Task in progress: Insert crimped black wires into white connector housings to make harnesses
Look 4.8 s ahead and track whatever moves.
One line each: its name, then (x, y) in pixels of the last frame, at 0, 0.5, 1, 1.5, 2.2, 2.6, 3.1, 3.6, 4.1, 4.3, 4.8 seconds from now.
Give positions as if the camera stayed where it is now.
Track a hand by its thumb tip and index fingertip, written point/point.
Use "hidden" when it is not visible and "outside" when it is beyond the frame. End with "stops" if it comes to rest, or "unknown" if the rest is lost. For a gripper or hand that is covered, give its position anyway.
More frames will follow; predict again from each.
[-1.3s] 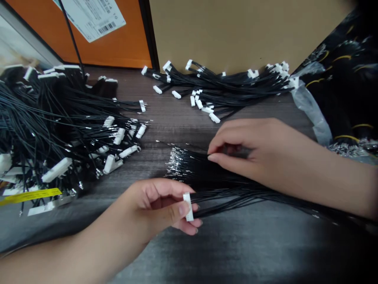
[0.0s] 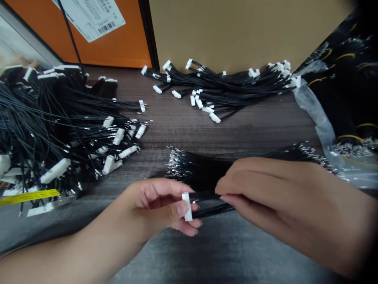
black crimped wire: (217, 197) (212, 201) (211, 204) hidden hidden hidden hidden hidden hidden hidden hidden
black crimped wire: hidden hidden hidden hidden (226, 202) (204, 206) hidden hidden hidden hidden hidden
black crimped wire: hidden hidden hidden hidden hidden hidden (205, 164) (225, 167) (262, 159) (232, 180) (230, 196)
left hand: (202, 201)/(197, 194) (204, 201)/(197, 193) (203, 203)/(201, 203) (212, 221)/(194, 206) (196, 204)/(193, 196) (202, 201)/(200, 201) (198, 205)/(193, 202) (198, 201)/(193, 194) (202, 204)/(195, 195) (208, 203)/(195, 195) (210, 203)/(197, 193)
right hand: (234, 190)/(225, 206) (232, 194)/(233, 224) (220, 195)/(224, 221) (180, 175)/(179, 173) (214, 203)/(220, 225) (201, 202)/(208, 223) (194, 162)/(198, 173) (222, 160)/(221, 175) (246, 142)/(239, 158) (221, 184)/(230, 200) (220, 203)/(226, 219)

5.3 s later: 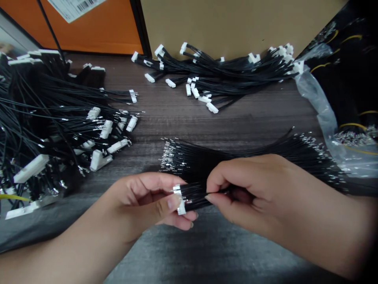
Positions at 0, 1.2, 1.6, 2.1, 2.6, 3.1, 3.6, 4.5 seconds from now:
black crimped wire: (224, 191) (222, 191) (219, 194) (216, 196) (209, 193) (211, 196) (208, 191) (201, 198)
left hand: (199, 194)/(189, 187) (205, 198)/(191, 189) (202, 195)/(191, 187) (208, 197)/(195, 190) (204, 198)/(194, 192) (204, 204)/(198, 197) (203, 200)/(195, 192) (194, 195)/(192, 188)
right hand: (217, 190)/(215, 209) (212, 187)/(213, 206) (210, 191)/(214, 208) (206, 193)/(208, 212) (204, 190)/(203, 209) (204, 192)/(204, 211) (216, 185)/(216, 208) (226, 197)/(229, 232)

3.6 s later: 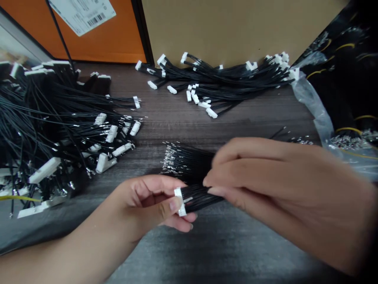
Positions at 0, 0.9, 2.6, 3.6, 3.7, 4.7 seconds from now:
black crimped wire: (207, 192) (201, 199) (213, 218) (218, 213) (218, 214) hidden
left hand: (202, 200)/(194, 193) (194, 196)/(191, 190) (202, 210)/(190, 195) (207, 204)/(193, 196) (207, 205)/(194, 197) (194, 194)/(187, 190)
right hand: (214, 187)/(215, 209) (225, 198)/(228, 233) (248, 199)/(214, 207) (208, 200)/(211, 227) (207, 204)/(212, 232) (218, 170)/(225, 189)

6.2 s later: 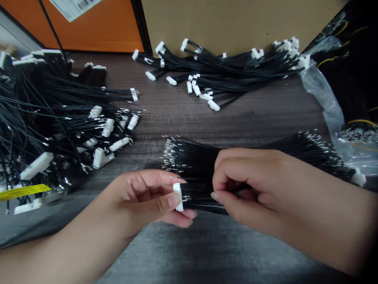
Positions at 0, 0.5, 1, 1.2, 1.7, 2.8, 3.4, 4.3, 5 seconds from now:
black crimped wire: (210, 196) (210, 198) (208, 197) (210, 195) (208, 196) (204, 194) (204, 196) (195, 201) (188, 202)
left hand: (195, 192)/(189, 184) (199, 195)/(186, 186) (202, 198)/(189, 186) (200, 177)/(196, 173) (201, 196)/(187, 189) (201, 191)/(189, 181) (198, 193)/(189, 184) (207, 197)/(192, 186) (202, 199)/(192, 191)
right hand: (224, 192)/(229, 209) (224, 188)/(222, 207) (219, 191)/(222, 211) (226, 187)/(224, 206) (217, 187)/(219, 209) (224, 190)/(221, 216) (211, 186)/(219, 207) (197, 191)/(203, 210) (193, 191)/(197, 216)

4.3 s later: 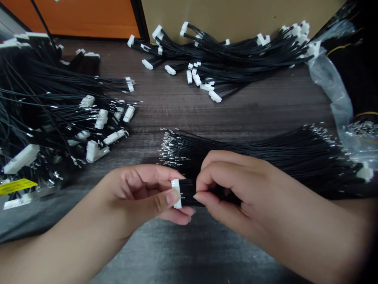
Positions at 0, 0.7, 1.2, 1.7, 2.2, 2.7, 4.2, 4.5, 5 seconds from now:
black crimped wire: hidden hidden hidden hidden (215, 157) (220, 159) (198, 187) (194, 188) (194, 191)
left hand: (206, 192)/(191, 181) (201, 194)/(191, 186) (201, 191)/(190, 183) (203, 191)/(188, 180) (191, 188)/(187, 182) (203, 193)/(183, 177) (205, 190)/(192, 183) (204, 194)/(186, 184) (211, 192)/(190, 179)
right hand: (196, 186)/(203, 205) (192, 186)/(196, 212) (197, 190)/(202, 211) (202, 185)/(212, 214) (201, 154)/(204, 167) (228, 152)/(234, 170) (209, 177)/(217, 207) (209, 179)/(223, 215) (201, 180)/(220, 210)

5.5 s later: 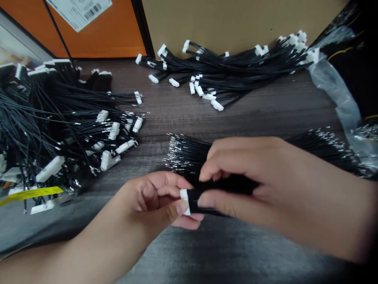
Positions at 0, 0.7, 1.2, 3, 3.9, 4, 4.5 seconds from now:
black crimped wire: hidden (210, 195) (202, 196) (194, 197) (202, 193) (202, 193) (199, 190)
left hand: (216, 168)/(210, 165) (206, 199)/(194, 187) (198, 196)/(193, 184) (204, 202)/(195, 197) (202, 200)/(195, 189) (202, 197)/(198, 189) (208, 199)/(196, 187)
right hand: (197, 183)/(204, 194) (218, 179)/(229, 213) (213, 191)/(225, 222) (199, 187)/(210, 213) (209, 180)/(212, 216) (209, 181)/(213, 216) (222, 201)/(221, 228)

